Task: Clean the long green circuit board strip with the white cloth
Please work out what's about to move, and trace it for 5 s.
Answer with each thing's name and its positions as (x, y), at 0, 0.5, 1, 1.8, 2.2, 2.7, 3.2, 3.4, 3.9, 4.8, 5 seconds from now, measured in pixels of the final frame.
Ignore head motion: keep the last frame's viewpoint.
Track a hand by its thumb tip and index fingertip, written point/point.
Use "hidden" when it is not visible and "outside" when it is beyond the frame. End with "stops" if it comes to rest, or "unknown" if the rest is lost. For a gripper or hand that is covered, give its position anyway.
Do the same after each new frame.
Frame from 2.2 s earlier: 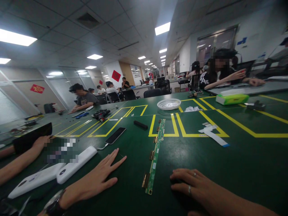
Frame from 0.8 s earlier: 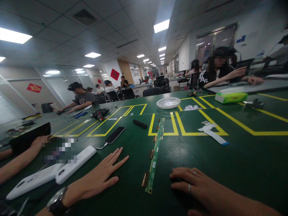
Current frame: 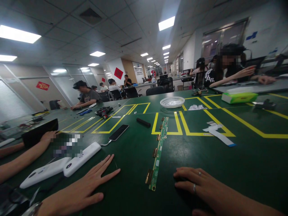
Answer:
left hand: (104, 196)/(116, 171) (117, 170)/(122, 150) (144, 149)/(148, 138) (131, 147)/(133, 146) (133, 145)/(134, 147) (135, 144)/(136, 145) (137, 136)/(138, 137) (135, 135)/(139, 136) (139, 140)/(143, 131) (137, 147)/(143, 136) (137, 149)/(142, 137)

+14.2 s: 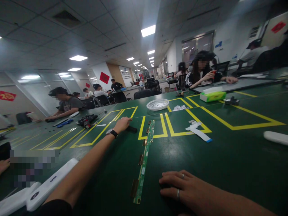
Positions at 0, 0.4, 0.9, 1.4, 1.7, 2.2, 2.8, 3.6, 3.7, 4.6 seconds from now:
long green circuit board strip: (145, 160) (145, 160) (145, 160) (145, 160) (145, 160) (145, 160) (152, 170) (154, 172) (154, 172) (148, 174)
white ribbon-like strips with blue tip: (198, 130) (198, 130) (198, 130) (198, 130) (198, 130) (196, 130) (173, 155) (163, 158) (163, 158) (164, 165)
short black bar: (130, 128) (131, 129) (127, 132) (118, 127) stops
left hand: (129, 122)/(132, 121) (126, 132)/(128, 131) (123, 134)/(123, 134) (122, 131)/(122, 132) (128, 152)/(125, 159) (141, 152)/(146, 141) (152, 162)/(154, 151) (151, 162)/(152, 143) (151, 162)/(152, 143) (149, 172)/(153, 150)
right hand: outside/(159, 196) outside/(162, 197) outside/(162, 199) outside/(164, 199) (187, 170)/(175, 162) (200, 138)/(197, 131) (174, 153)/(168, 147) (160, 152)/(153, 147) (159, 152)/(153, 147) (162, 158)/(150, 154)

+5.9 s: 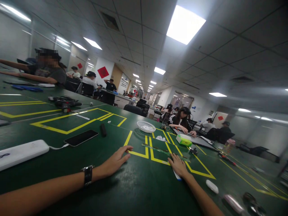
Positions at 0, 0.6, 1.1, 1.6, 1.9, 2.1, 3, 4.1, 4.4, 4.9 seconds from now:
long green circuit board strip: (166, 152) (165, 153) (128, 182) (130, 181) (129, 187) (128, 189) (127, 194) (119, 193) (120, 188) (124, 184)
white ribbon-like strips with blue tip: (176, 172) (177, 172) (175, 168) (166, 157) (143, 163) (141, 165) (141, 169) (145, 172) (146, 174) (152, 190)
left hand: (130, 154)/(133, 149) (129, 154)/(134, 150) (131, 170)/(138, 161) (133, 172)/(136, 159) (133, 172)/(136, 160) (133, 172)/(135, 160) (132, 172)/(135, 160) (131, 174)/(138, 163) (131, 175)/(139, 161) (131, 167)/(137, 150)
right hand: (169, 159)/(171, 155) (164, 152)/(163, 153) (134, 189)/(127, 177) (165, 161)/(164, 160) (146, 169)/(141, 166) (144, 173)/(139, 170) (144, 178)/(137, 168) (146, 181)/(137, 173) (144, 186)/(136, 176) (145, 171)/(136, 167)

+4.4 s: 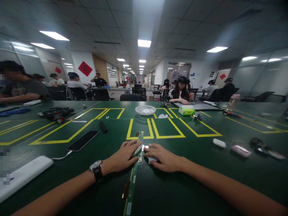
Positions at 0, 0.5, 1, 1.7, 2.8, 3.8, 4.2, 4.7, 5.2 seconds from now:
long green circuit board strip: (134, 170) (136, 166) (157, 132) (169, 128) (138, 165) (137, 166) (137, 167) (136, 167) (132, 168)
white ribbon-like strips with blue tip: (149, 155) (158, 167) (177, 143) (179, 141) (179, 141) (148, 153) (149, 153) (149, 153) (151, 156)
left hand: (139, 158)/(144, 144) (136, 151)/(138, 135) (130, 140)/(132, 132) (133, 146)/(137, 138) (140, 157)/(143, 145) (140, 157)/(142, 143) unknown
right hand: (152, 163)/(143, 158) (150, 152)/(140, 151) (171, 132)/(170, 131) (171, 131)/(175, 126) (153, 149)/(150, 145) (151, 157)/(144, 149) (151, 157)/(145, 150) (152, 159)/(144, 150) (153, 162)/(143, 152)

